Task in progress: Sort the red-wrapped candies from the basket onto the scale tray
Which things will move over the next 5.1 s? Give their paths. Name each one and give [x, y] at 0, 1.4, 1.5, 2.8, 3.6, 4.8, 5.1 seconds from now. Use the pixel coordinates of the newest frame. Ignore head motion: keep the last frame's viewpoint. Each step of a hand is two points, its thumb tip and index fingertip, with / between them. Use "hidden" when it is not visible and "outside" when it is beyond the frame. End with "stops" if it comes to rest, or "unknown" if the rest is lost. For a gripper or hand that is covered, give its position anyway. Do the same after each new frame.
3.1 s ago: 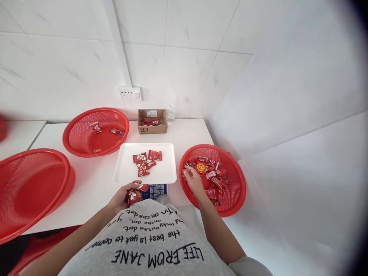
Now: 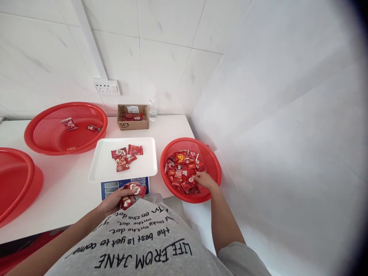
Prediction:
bunch of dark red candy packets: [132, 195] [134, 195] [135, 195] [104, 193] [102, 193] [103, 191] [104, 191]
left hand: [138, 190]/[140, 183] [141, 190]/[142, 184] [141, 191]/[143, 184] [109, 190]/[118, 185] [107, 192]/[117, 187] [107, 190]/[114, 185] [108, 189]/[115, 185]
right hand: [192, 177]/[196, 183] [190, 177]/[190, 178] [187, 175]/[186, 176] [130, 182]/[132, 188] [171, 169]/[172, 163] [171, 172]/[173, 174] [157, 158]/[157, 160]

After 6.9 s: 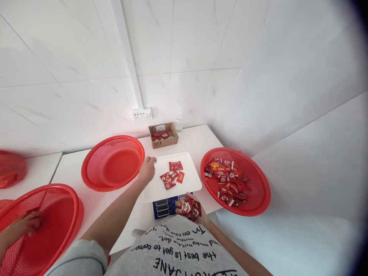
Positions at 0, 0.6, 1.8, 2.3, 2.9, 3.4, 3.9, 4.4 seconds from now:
bunch of dark red candy packets: [189, 208] [189, 208] [192, 210] [194, 212] [195, 211] [189, 202] [183, 202] [185, 206]
dark red candy packet with white logo: [154, 160] [112, 179] stops
red candy packet with gold pattern: [168, 180] [167, 180] [107, 175] stops
red candy packet with striped ends: [175, 166] [175, 166] [175, 166] [129, 158] [113, 164] stops
dark red candy packet with white logo: hidden hidden hidden hidden hidden hidden [174, 192] [164, 169]
left hand: [150, 165]/[155, 161] [163, 182]/[172, 179] [166, 170]/[169, 165] [141, 160]/[141, 153] [173, 178]/[178, 176] [163, 181]/[166, 178] [174, 189]/[177, 191] [168, 178]/[165, 173]
right hand: [186, 190]/[185, 204] [187, 190]/[184, 203] [189, 193]/[187, 207] [192, 194]/[189, 206] [192, 193]/[188, 205] [186, 186]/[184, 195] [181, 187]/[176, 192] [184, 187]/[180, 195]

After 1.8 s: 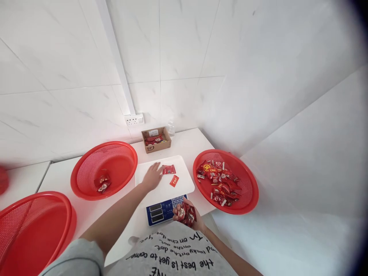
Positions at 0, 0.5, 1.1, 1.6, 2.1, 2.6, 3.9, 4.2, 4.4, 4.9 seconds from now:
bunch of dark red candy packets: [185, 213] [187, 214] [187, 213] [182, 205] [176, 206] [178, 209] [161, 201] stops
red candy packet with striped ends: [168, 169] [122, 164] [105, 171] stops
dark red candy packet with white logo: hidden hidden hidden hidden [168, 197] [158, 174] stops
left hand: [159, 174]/[162, 169] [134, 165]/[134, 159] [166, 182]/[171, 179] [156, 185]/[158, 182] [166, 193]/[170, 195] [160, 183]/[158, 177] [166, 197]/[165, 188] [164, 199]/[162, 189] stops
right hand: [181, 196]/[180, 210] [184, 196]/[182, 209] [184, 196]/[181, 208] [179, 189]/[176, 198] [174, 190]/[169, 196] [177, 190]/[173, 199] [214, 185]/[214, 177] [209, 177]/[211, 171] [206, 184]/[209, 187] [217, 176]/[218, 175]

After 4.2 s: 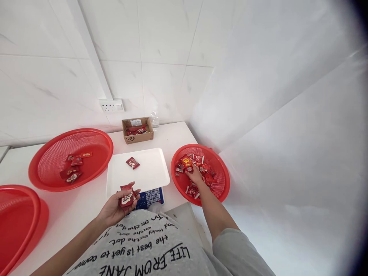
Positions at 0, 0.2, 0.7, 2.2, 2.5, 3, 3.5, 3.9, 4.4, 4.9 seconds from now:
bunch of dark red candy packets: [127, 195] [127, 194] [128, 194] [117, 204] [117, 204] [116, 205] [120, 205] [126, 204] stops
tiny red and white candy: hidden hidden hidden [131, 180] [131, 180] [128, 173] [130, 175] stops
left hand: [132, 192]/[133, 182] [131, 191]/[132, 181] [133, 191]/[133, 182] [121, 197]/[122, 190] [121, 197]/[123, 189] [119, 199]/[122, 190] [124, 198]/[127, 189] [131, 198]/[133, 189] stops
right hand: [186, 171]/[190, 165] [183, 177]/[185, 180] [195, 170]/[196, 169] [147, 161]/[148, 160] [132, 185]/[131, 174] [129, 177]/[127, 169] [191, 167]/[195, 163] [198, 178]/[209, 175] [198, 168]/[199, 165] [195, 180]/[196, 174]

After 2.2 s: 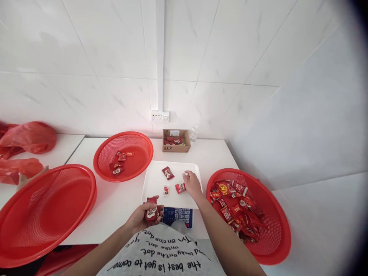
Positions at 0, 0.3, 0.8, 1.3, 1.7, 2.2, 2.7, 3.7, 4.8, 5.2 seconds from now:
bunch of dark red candy packets: [152, 211] [152, 210] [150, 211] [154, 212] [160, 214] stops
tiny red and white candy: [166, 190] [166, 190] [164, 181] [167, 184] stops
left hand: [157, 206]/[157, 197] [157, 205]/[158, 196] [155, 207]/[157, 198] [160, 208]/[161, 198] [166, 211]/[167, 200] stops
right hand: [184, 174]/[184, 173] [166, 196]/[166, 183] [164, 186]/[163, 176] [232, 197]/[238, 192] [238, 213]/[254, 214] [242, 201]/[243, 197] [234, 214]/[236, 207] [228, 214]/[232, 205] [242, 216]/[242, 214] [245, 213]/[244, 213]

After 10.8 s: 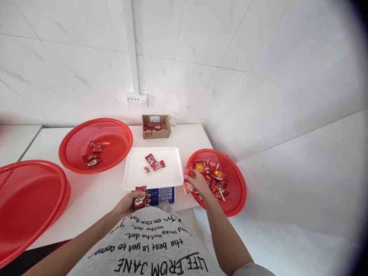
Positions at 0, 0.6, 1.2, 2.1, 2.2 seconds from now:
plain red candy packet: [189, 172] [158, 176] stops
red and white printed candy packet: [188, 187] [165, 192] [168, 167] [157, 156] [157, 156]
right hand: [185, 176]/[188, 171] [161, 180]/[163, 179] [169, 166]/[172, 165] [156, 176]/[157, 165] [156, 176]/[159, 165]

